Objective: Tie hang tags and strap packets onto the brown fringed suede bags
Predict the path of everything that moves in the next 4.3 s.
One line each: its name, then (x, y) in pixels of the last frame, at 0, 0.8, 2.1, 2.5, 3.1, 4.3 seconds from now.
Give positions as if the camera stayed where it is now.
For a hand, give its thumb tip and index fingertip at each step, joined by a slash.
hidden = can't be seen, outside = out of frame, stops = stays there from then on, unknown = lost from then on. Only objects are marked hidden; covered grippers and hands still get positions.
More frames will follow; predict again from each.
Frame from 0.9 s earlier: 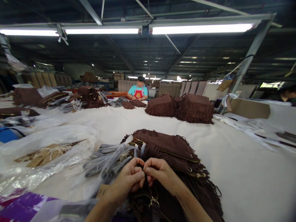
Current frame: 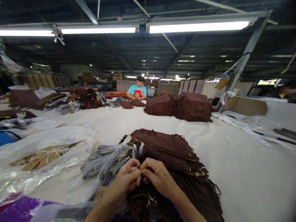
brown fringed suede bag: (178, 199) outside outside outside (179, 206) (180, 220)
plastic-wrapped strap with clasp: (152, 210) hidden hidden outside hidden hidden
left hand: (144, 170)/(140, 168) (144, 167)/(141, 165) outside/(182, 218) (177, 195)/(178, 207) outside outside

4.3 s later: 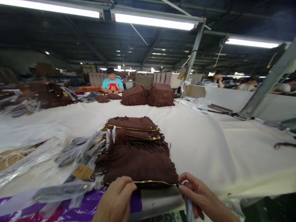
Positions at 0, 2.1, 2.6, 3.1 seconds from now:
brown fringed suede bag: (139, 165) hidden hidden (177, 135)

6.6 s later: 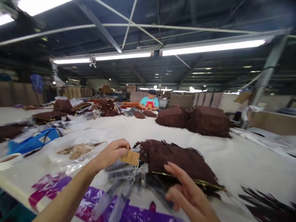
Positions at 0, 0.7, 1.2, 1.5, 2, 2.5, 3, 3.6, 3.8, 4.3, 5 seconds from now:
brown fringed suede bag: (178, 162) (178, 162) (178, 162) (178, 162) (179, 159) (177, 157) (176, 160) (171, 160) stops
kraft hang tag with string: (131, 158) (181, 161) (192, 192) (192, 196) (193, 205) (193, 214) (172, 201) (153, 190) (154, 190) (153, 188) (153, 183)
left hand: (125, 152)/(126, 153) (177, 197)/(174, 199) (166, 197)/(161, 196) (173, 212)/(166, 211) (159, 181)/(165, 173) (160, 158)/(161, 162) (146, 172)/(148, 167) (140, 169)/(148, 169) (145, 173)/(146, 172) (139, 170)/(142, 170) (138, 165)/(139, 165)

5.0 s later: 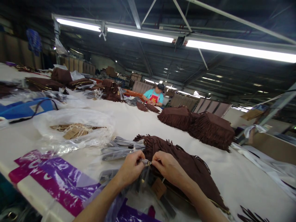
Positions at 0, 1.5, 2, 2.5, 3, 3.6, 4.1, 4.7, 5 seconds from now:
kraft hang tag with string: (159, 188) (160, 183) (160, 182) (158, 183) (156, 183) (157, 184) (156, 184) (152, 179) (151, 177)
left hand: (143, 163)/(145, 164) (143, 160)/(144, 160) (142, 161)/(143, 160) (141, 158)/(144, 158) (142, 164)/(146, 170) (146, 162)/(145, 169) (144, 160)/(143, 163) (140, 150)/(138, 153) (145, 154)/(144, 154)
right hand: (154, 161)/(155, 166) (150, 159)/(150, 164) (152, 160)/(149, 159) (150, 162)/(149, 163) (148, 161)/(148, 162) (150, 161)/(149, 162) (151, 163)/(148, 161) (145, 155)/(144, 160) (146, 155)/(146, 161)

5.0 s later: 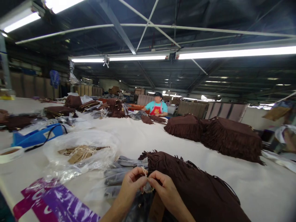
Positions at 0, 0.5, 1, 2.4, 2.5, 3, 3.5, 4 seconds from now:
kraft hang tag with string: (157, 208) hidden hidden (161, 171) (156, 171) (141, 180) (118, 215) (118, 215)
left hand: (148, 176)/(147, 176) (148, 178)/(145, 185) unknown
right hand: (150, 177)/(151, 186) (151, 180)/(151, 186) (154, 182)/(154, 187) (160, 177)/(156, 173) (159, 174)/(155, 175) (154, 180)/(150, 182) (150, 183)/(148, 186) (113, 162)/(108, 162)

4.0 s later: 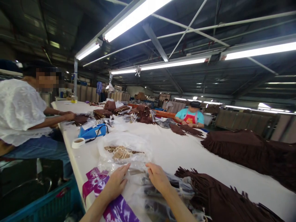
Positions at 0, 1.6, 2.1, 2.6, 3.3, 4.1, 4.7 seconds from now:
brown fringed suede bag: (227, 199) (227, 199) (227, 199) outside outside outside outside
left hand: (123, 181)/(131, 164) outside unknown

